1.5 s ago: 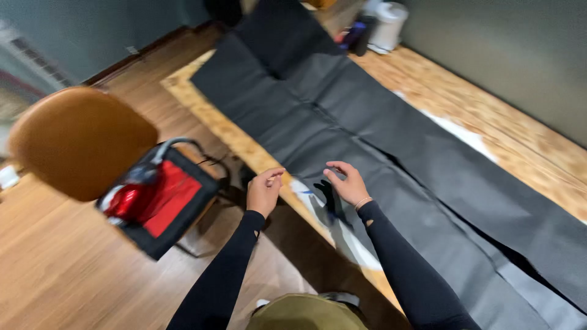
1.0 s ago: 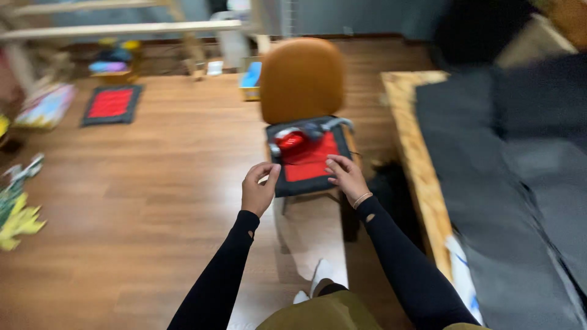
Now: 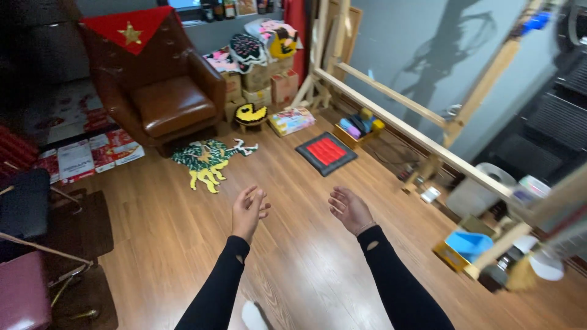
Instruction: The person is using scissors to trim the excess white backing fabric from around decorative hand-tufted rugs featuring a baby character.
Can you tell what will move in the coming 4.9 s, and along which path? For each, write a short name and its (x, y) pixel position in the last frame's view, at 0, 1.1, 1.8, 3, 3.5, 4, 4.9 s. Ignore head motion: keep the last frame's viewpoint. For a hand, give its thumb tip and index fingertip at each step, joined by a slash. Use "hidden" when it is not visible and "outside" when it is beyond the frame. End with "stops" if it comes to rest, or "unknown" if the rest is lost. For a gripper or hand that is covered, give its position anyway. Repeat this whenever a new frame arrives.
green leaf tufted rug with pink spots: (248, 50) (248, 50) (248, 50) (247, 44) (248, 40) (243, 27) (246, 26)
left hand: (260, 193)/(256, 186) (224, 40)/(227, 44) (226, 12)/(229, 20) (239, 46)/(238, 56) (243, 43)/(243, 51) (233, 55)/(237, 66) (217, 66)/(208, 71)
right hand: (342, 188)/(336, 189) (277, 47)/(275, 50) (278, 25)/(277, 27) (259, 45)/(263, 54) (267, 45)/(266, 55) (249, 34)/(247, 41) (258, 31)/(255, 36)

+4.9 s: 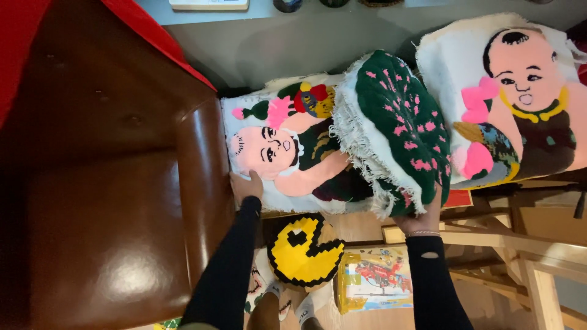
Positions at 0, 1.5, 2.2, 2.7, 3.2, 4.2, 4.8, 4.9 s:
green leaf tufted rug with pink spots: (399, 133) (382, 151) (377, 135) stops
tufted rug of baby in green with rooster: (303, 147) (201, 134) (130, 176) (186, 198) (199, 177) stops
tufted rug of baby with yellow necklace and duck: (514, 108) (514, 108) (514, 108) (514, 108) (514, 108) (509, 114) outside outside
left hand: (251, 171)/(226, 174) (88, 103)/(67, 72) outside (88, 234)/(71, 213) (258, 119)/(255, 109) (457, 91)/(450, 91) outside outside
right hand: (434, 173)/(407, 165) (395, 197)/(386, 196) (253, 198)/(244, 204) (260, 200)/(274, 209) (413, 135)/(409, 135) (496, 201)/(483, 200) (536, 226)/(498, 188) (540, 216)/(533, 220)

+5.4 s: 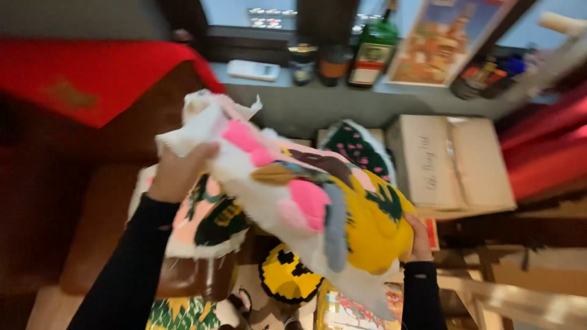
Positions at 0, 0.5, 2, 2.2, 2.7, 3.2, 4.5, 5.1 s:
tufted rug of baby with yellow necklace and duck: (303, 188) (159, 177) (160, 196) (75, 218) outside hidden hidden hidden
left hand: (205, 156)/(212, 147) (31, 230)/(27, 217) (109, 231)/(115, 225) (13, 274)/(21, 265) outside unknown
right hand: (409, 214)/(397, 206) (240, 157)/(236, 148) (147, 186)/(157, 174) (20, 212)/(21, 199) outside unknown

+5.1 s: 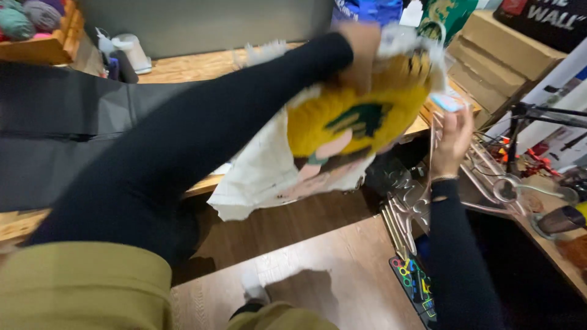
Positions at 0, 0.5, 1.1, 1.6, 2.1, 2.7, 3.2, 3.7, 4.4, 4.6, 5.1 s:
tufted rug of baby with yellow necklace and duck: (335, 138) (265, 49) (242, 117) (243, 115) (242, 116) (251, 98) (262, 115) (261, 106) (261, 109) (261, 109) (257, 101)
left hand: (358, 90)/(359, 56) outside (183, 134)/(174, 143) (194, 136)/(181, 140) (166, 125)/(173, 139) (201, 118)/(201, 119) (199, 119)/(202, 127) (195, 112)/(202, 117) (193, 117)/(199, 120) (192, 121)/(198, 123) (203, 108)/(205, 109)
right hand: (453, 113)/(459, 99) (340, 102)/(320, 104) (306, 112)/(308, 117) (312, 104)/(311, 106) (296, 102)/(299, 103) (308, 70)/(308, 67) (323, 128)/(337, 128) (309, 127)/(311, 134) (323, 129)/(324, 132) (321, 129)/(322, 132) (299, 121)/(299, 128)

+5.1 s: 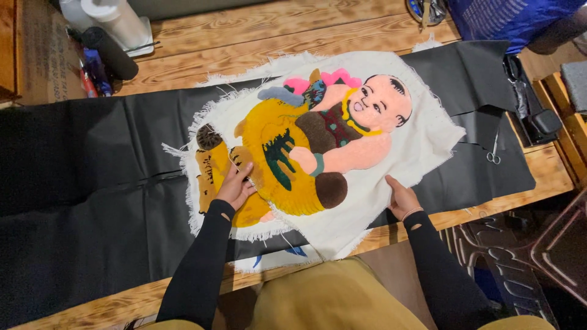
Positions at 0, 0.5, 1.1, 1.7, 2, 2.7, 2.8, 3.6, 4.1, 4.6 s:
tufted rug of baby with yellow necklace and duck: (328, 142) (331, 141) (332, 139) (334, 142) (339, 141) (353, 141) (354, 141) (358, 140) (338, 153) (326, 154)
left hand: (249, 165)/(249, 156) (262, 174)/(264, 171) (272, 187)/(274, 176) (282, 191)/(286, 189) (286, 196)/(290, 196) (299, 199)/(299, 200) (296, 194)/(301, 193) (287, 183)/(292, 181) (251, 193)/(256, 190) (263, 199)/(260, 192)
right hand: (388, 176)/(383, 180) (400, 185)/(399, 183) (407, 177)/(406, 180) (422, 176)/(419, 176) (438, 160)/(430, 163) (455, 139)/(445, 137) (456, 136)/(445, 134) (476, 126)/(460, 114) (436, 131)/(426, 142) (414, 128)/(412, 130)

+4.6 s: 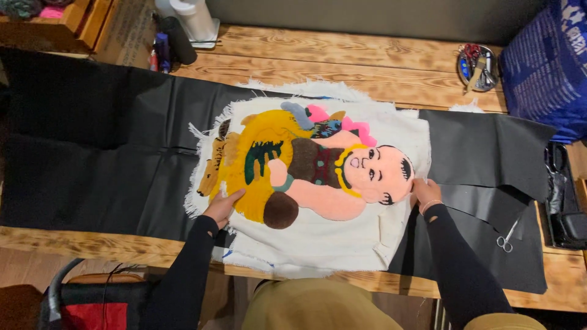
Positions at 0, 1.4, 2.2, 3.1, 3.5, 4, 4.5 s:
tufted rug of baby in green with rooster: (216, 165) (216, 165) (277, 165) (263, 155) (213, 160) (157, 160) (144, 157)
tufted rug of baby with yellow necklace and duck: (314, 171) (315, 154) (417, 163) (400, 158) (397, 159) (392, 153) (392, 153)
left hand: (242, 191)/(245, 185) (248, 171)/(251, 171) (225, 153)/(214, 164) (212, 135)/(221, 131) (129, 139)/(140, 138) (60, 155)/(44, 147) (186, 120)/(185, 114)
right hand: (415, 178)/(413, 180) (411, 162)/(409, 167) (511, 154)/(527, 149) (333, 165)/(336, 161) (326, 160)/(337, 156) (307, 159)/(321, 154) (320, 190)/(335, 182)

